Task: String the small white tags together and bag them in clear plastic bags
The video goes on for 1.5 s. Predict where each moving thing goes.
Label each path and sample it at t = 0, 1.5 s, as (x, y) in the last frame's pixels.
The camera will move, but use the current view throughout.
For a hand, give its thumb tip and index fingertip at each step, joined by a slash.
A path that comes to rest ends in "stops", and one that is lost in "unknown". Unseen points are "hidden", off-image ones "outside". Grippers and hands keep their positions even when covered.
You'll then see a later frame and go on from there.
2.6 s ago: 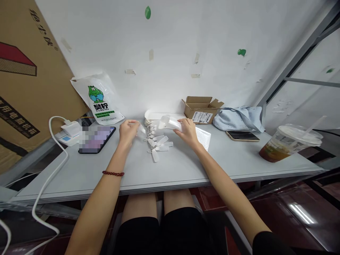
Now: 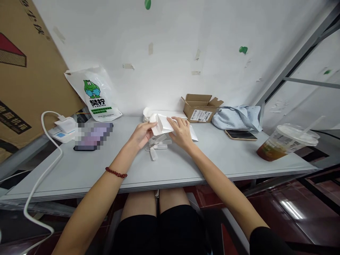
white padded pouch: (173, 127) (186, 127)
left hand: (158, 123)/(158, 123) (172, 127)/(167, 117)
right hand: (170, 130)/(166, 117) (181, 132)/(182, 124)

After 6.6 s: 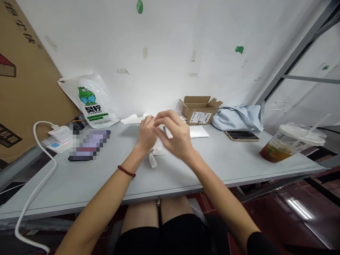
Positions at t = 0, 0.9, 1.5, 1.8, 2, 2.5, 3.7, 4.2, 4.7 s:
white padded pouch: hidden (160, 121) (177, 133) (182, 131) (185, 131) (185, 132) (184, 134) (183, 135) (190, 130)
small white tag: hidden hidden hidden hidden hidden (145, 141) (148, 127) (159, 130) hidden
left hand: (157, 125)/(162, 121) (132, 114)/(139, 120) (158, 128)/(156, 131) (151, 127)/(149, 129) (144, 143)/(144, 140) (143, 145)/(142, 141) (145, 126)/(144, 126) (156, 130)/(156, 129) (142, 140)/(143, 136)
right hand: (157, 125)/(154, 127) (181, 125)/(173, 120) (162, 144)/(163, 122) (168, 134)/(170, 121) (173, 131)/(174, 120) (172, 132)/(173, 122) (170, 135)/(170, 125) (168, 136)/(167, 126) (175, 126)/(178, 117)

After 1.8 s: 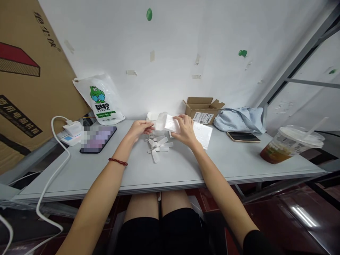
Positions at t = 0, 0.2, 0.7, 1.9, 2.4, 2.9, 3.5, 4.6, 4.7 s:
white padded pouch: (185, 129) (187, 129) (187, 130) (187, 132) (185, 133) (192, 129) (189, 129) (186, 133) (184, 132)
small white tag: hidden hidden (149, 137) (153, 124) (163, 127) hidden hidden hidden hidden
small white tag: hidden hidden hidden hidden hidden (151, 136) (149, 134) (158, 124) (157, 125)
left hand: (155, 124)/(154, 126) (149, 139)/(149, 136) (147, 140)/(147, 137) (150, 123)/(149, 124) (160, 127)/(160, 126) (147, 136)/(147, 133) (149, 136)/(150, 133) (160, 126)/(157, 123) (161, 127)/(158, 124)
right hand: (172, 132)/(173, 119) (176, 128)/(177, 118) (175, 129)/(177, 120) (173, 133)/(173, 124) (171, 134)/(170, 124) (178, 124)/(181, 116) (176, 128)/(179, 116) (170, 131)/(170, 123) (169, 132)/(169, 123)

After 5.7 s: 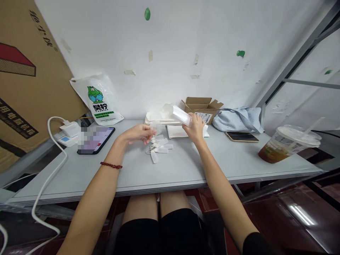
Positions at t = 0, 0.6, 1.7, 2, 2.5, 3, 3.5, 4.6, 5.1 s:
white padded pouch: (184, 118) (184, 125) (176, 125) (175, 125) (173, 129) (173, 125) (175, 124) (176, 133) (176, 128)
left hand: (157, 133)/(154, 136) (151, 124)/(149, 125) (153, 124)/(153, 123) (155, 125)/(152, 123) (160, 129)/(155, 131) (161, 128)/(161, 128) (162, 131)/(161, 126) (162, 130)/(160, 130) (155, 117)/(155, 125)
right hand: (185, 125)/(186, 115) (185, 130)/(183, 120) (178, 129)/(176, 119) (177, 130)/(174, 119) (169, 132)/(167, 120) (176, 129)/(174, 117) (177, 129)/(171, 117) (161, 135)/(153, 130) (174, 129)/(167, 123)

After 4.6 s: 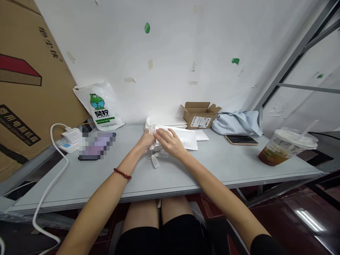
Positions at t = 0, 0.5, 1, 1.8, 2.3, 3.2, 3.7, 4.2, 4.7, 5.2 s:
white padded pouch: (176, 137) (176, 132) (182, 134) (198, 147) (195, 145) (193, 145) (192, 145) (193, 144) (192, 143) (193, 146)
left hand: (162, 135)/(160, 134) (155, 122)/(155, 130) (158, 125)/(162, 122) (179, 143)/(179, 140) (181, 159)/(177, 156) (180, 158)/(176, 157) (180, 157)/(174, 156) (184, 156)/(186, 151) (178, 143)/(176, 140) (169, 142)/(169, 146)
right hand: (161, 140)/(153, 135) (173, 133)/(166, 128) (176, 131)/(169, 127) (177, 135)/(177, 134) (174, 141)/(176, 140) (190, 134)/(188, 133) (194, 137)/(194, 136) (196, 136)/(194, 135) (192, 135)/(191, 136) (179, 141)/(180, 142)

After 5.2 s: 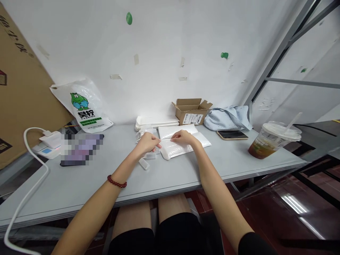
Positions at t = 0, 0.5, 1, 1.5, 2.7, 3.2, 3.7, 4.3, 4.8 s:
white padded pouch: hidden hidden hidden hidden (159, 120) (158, 121) (167, 123) (169, 135) (172, 134)
left hand: (160, 141)/(161, 145) (169, 145)/(165, 153) (166, 151)/(163, 158) (177, 156)/(175, 151) (154, 128)/(155, 128) (156, 134)/(160, 129) (140, 122)/(134, 116) (151, 133)/(150, 134) (152, 131)/(148, 135)
right hand: (172, 140)/(172, 141) (174, 136)/(176, 139) (170, 138)/(172, 141) (174, 137)/(174, 137) (176, 131)/(177, 135) (168, 129)/(166, 117) (174, 130)/(167, 119) (155, 146)/(154, 122) (157, 142)/(157, 122)

